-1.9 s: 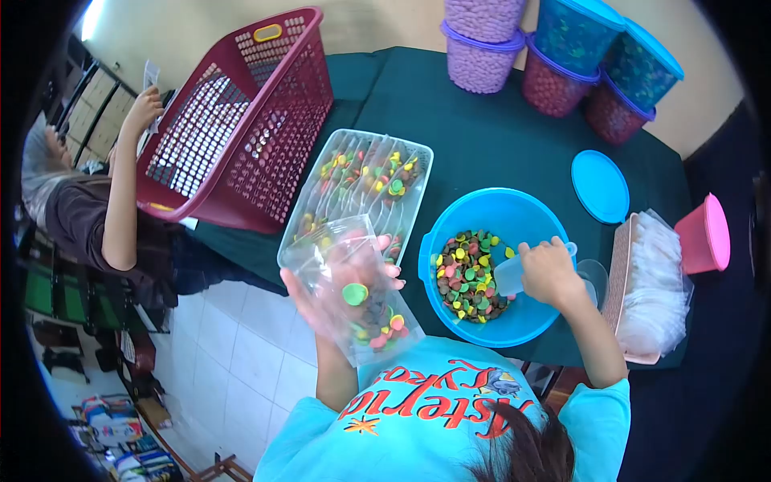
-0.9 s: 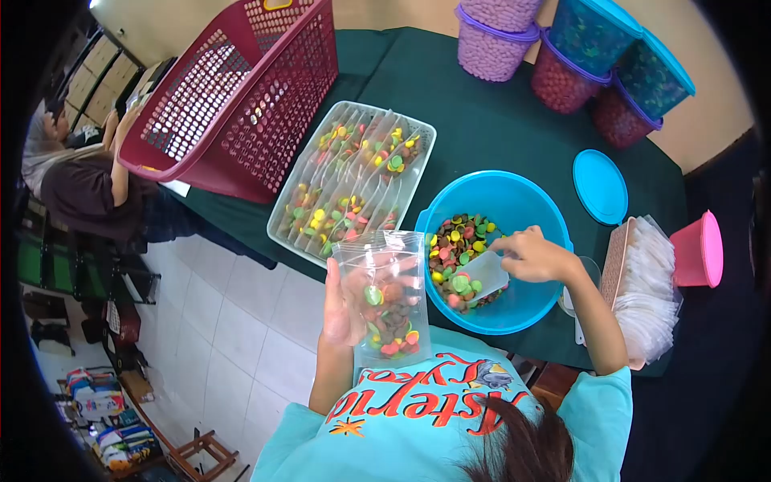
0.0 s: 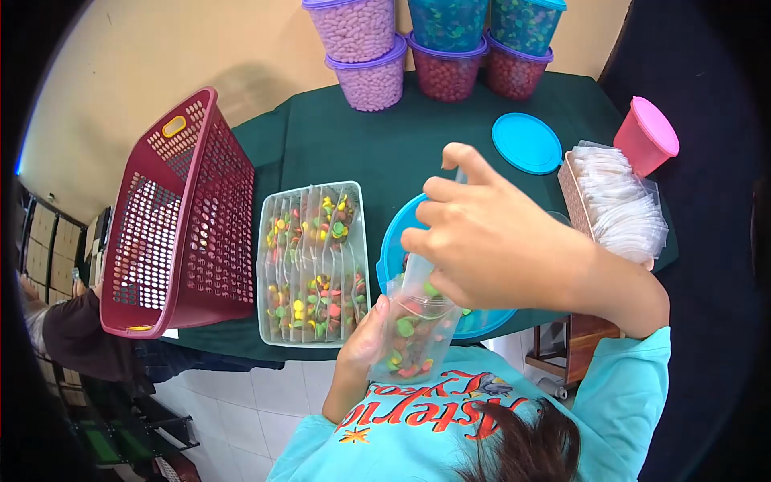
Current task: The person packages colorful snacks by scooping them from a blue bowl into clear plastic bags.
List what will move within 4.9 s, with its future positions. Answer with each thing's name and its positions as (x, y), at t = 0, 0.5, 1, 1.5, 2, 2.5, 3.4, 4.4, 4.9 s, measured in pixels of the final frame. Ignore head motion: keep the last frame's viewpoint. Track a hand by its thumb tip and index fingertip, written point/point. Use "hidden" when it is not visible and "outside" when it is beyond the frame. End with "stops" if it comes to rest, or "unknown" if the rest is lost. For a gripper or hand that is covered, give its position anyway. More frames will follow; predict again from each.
clear plastic snack bag: (416, 335) (414, 319) (448, 334) (450, 344) (428, 344) (395, 357) (381, 419) (370, 448) (285, 371)
translucent plastic scoop: (424, 268) (484, 282) (461, 269) stops
left hand: (373, 293)/(422, 284) (354, 289)/(409, 277) (413, 344)/(412, 323) (422, 336)/(416, 333) (419, 328)/(419, 321) (396, 339)/(399, 329) (367, 398)/(367, 393) (358, 438)/(358, 432) (260, 375)/(266, 356)
right hand: (445, 261)/(440, 248) (488, 263)/(481, 257) (469, 311)/(443, 302) (452, 320)/(446, 315) (432, 323)/(428, 312) (401, 333)/(396, 322) (417, 401)/(421, 400) (385, 433)/(383, 431) (314, 375)/(303, 358)

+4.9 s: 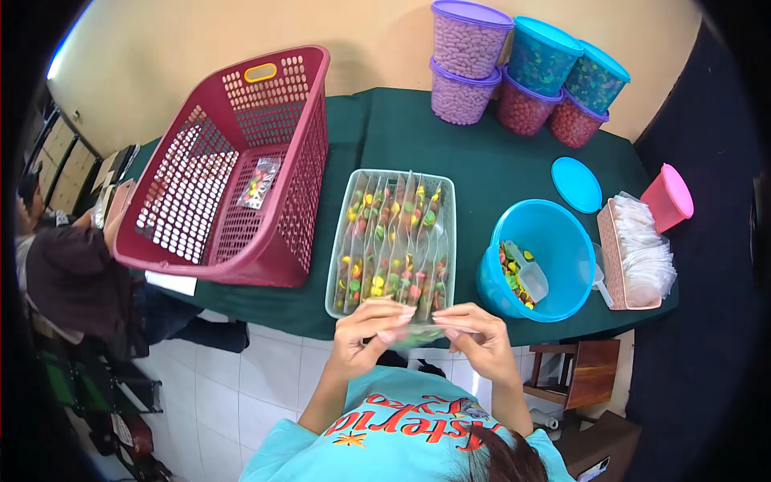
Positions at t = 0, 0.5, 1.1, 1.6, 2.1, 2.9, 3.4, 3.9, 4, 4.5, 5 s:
clear plastic snack bag: (420, 333) (454, 188) (432, 206) (432, 191) (430, 192) (434, 207) (431, 207) (430, 208) (426, 206) (422, 207) hidden
left hand: (393, 336)/(404, 314) (404, 333)/(418, 307) (401, 345)/(419, 323) (404, 354)/(419, 324) (404, 359)/(421, 329) unknown
right hand: (448, 338)/(439, 320) (469, 224)/(453, 209) (448, 223)/(434, 215) (444, 217)/(431, 211) (442, 217)/(428, 210) (435, 213)/(453, 195) (428, 216)/(437, 200) (432, 185)/(427, 189) (432, 185)/(424, 191) (422, 183)/(421, 195) (410, 183)/(429, 193)

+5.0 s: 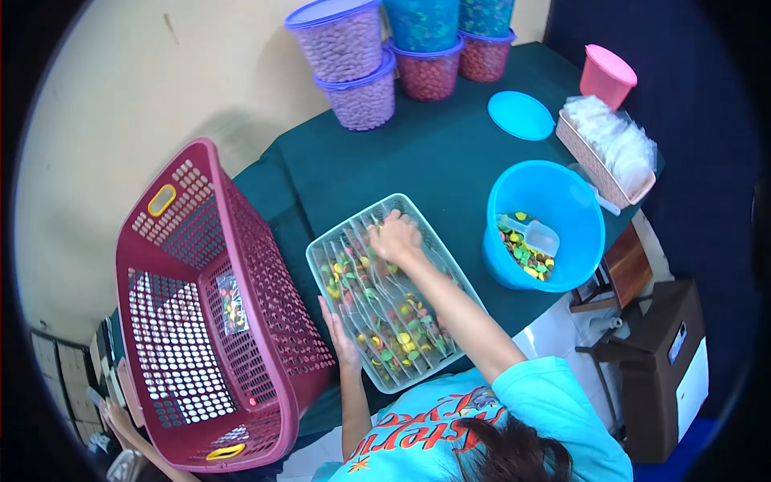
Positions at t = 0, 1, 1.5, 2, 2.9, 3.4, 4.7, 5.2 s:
clear plastic snack bag: hidden hidden hidden hidden hidden (655, 189) (605, 379) (587, 362)
left hand: (331, 316)/(323, 297) (350, 377)/(351, 354) (646, 360)/(637, 377) (672, 290)/(666, 301) (647, 176)/(648, 170) (649, 215)/(648, 208) (616, 359)/(607, 367) (610, 372)/(550, 339)
right hand: (370, 226)/(394, 221) (394, 299)/(400, 268) (629, 348)/(614, 354) (671, 289)/(666, 288) (653, 178)/(653, 155) (663, 175)/(655, 175) (614, 362)/(621, 351) (554, 239)/(544, 239)

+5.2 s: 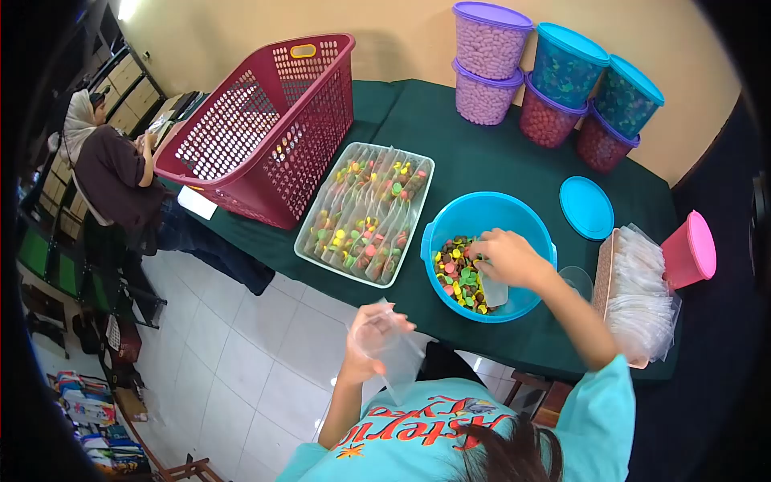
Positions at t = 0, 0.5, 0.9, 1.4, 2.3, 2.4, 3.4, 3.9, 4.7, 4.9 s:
translucent plastic scoop: (494, 287) (493, 293) (482, 290) (497, 258) (506, 261) (518, 257) (523, 220) (526, 232) (498, 268) (499, 259)
clear plastic snack bag: (388, 347) (398, 319) (378, 276) (395, 255) (367, 206) (404, 214) (496, 240) (499, 246) (430, 220) (424, 231)
left hand: (387, 374)/(390, 301) (346, 324)/(387, 276) (310, 274)/(373, 236) (377, 245)/(425, 246) (301, 253)/(349, 158) (359, 262)/(393, 167) (509, 265)/(496, 212) (507, 272)/(501, 218) (378, 172)/(447, 176) (375, 185)/(440, 188)
right hand: (481, 264)/(474, 256) (480, 271)/(477, 266) (477, 266)/(481, 262) (501, 253)/(506, 243) (513, 241)/(517, 247) (527, 236)/(530, 243) (550, 211)/(550, 205) (554, 230)/(559, 225) (506, 267)/(508, 264) (506, 262)/(510, 258)

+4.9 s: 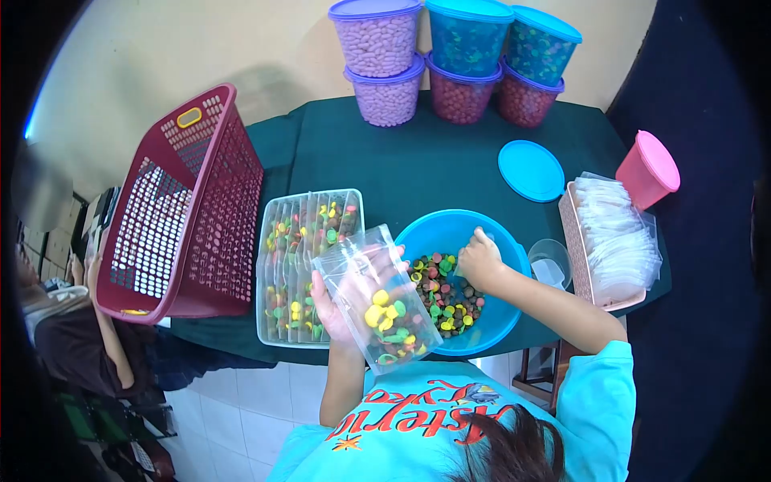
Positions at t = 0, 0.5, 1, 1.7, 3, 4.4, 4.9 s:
clear plastic snack bag: (378, 301) (444, 319) (486, 341) (484, 442) (266, 441) (341, 214) (344, 219)
left hand: (305, 274)/(376, 243) (395, 290)/(406, 286) (472, 318)/(471, 315) (468, 459)/(480, 456) (251, 436)/(249, 435) (251, 357)/(235, 329) (255, 326)/(242, 303)
right hand: (473, 270)/(474, 263) (459, 274)/(449, 275) (492, 310)/(488, 304) (527, 436)/(521, 438) (289, 452)/(298, 452) (351, 245)/(344, 210) (349, 252)/(347, 224)

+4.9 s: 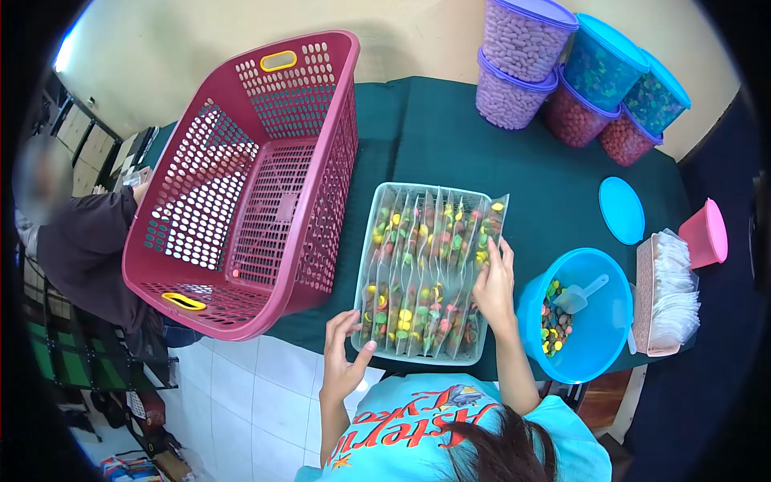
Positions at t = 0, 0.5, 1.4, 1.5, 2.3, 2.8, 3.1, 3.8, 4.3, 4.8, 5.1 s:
mint green plastic tray: (425, 274) (425, 274) (439, 266) (433, 265) (175, 114) (147, 160) (281, 76) (427, 344) (450, 320) (488, 308) (488, 308)
batch of filled snack bags: (424, 272) (424, 272) (462, 255) (462, 249) (268, 140) (287, 216) (287, 216) (287, 216) (287, 216) (287, 216) hidden
left hand: (373, 343)/(357, 313) (356, 319)/(342, 296) (304, 369)/(312, 283) (283, 387)/(296, 285) (146, 375)/(154, 362) (150, 357)/(159, 346) (163, 374)/(174, 361) (350, 377)/(368, 364) (362, 334)/(371, 320) (571, 455)/(584, 439) (635, 411)/(636, 408)
right hand: (487, 269)/(492, 239) (467, 262)/(475, 252) (587, 354)/(555, 311) (601, 338)/(565, 302) (157, 175)/(173, 118) (183, 227)/(134, 184) (199, 155)/(349, 19) (485, 374)/(476, 357) (479, 394)/(495, 359) (530, 393)/(527, 368) (605, 397)/(600, 392)

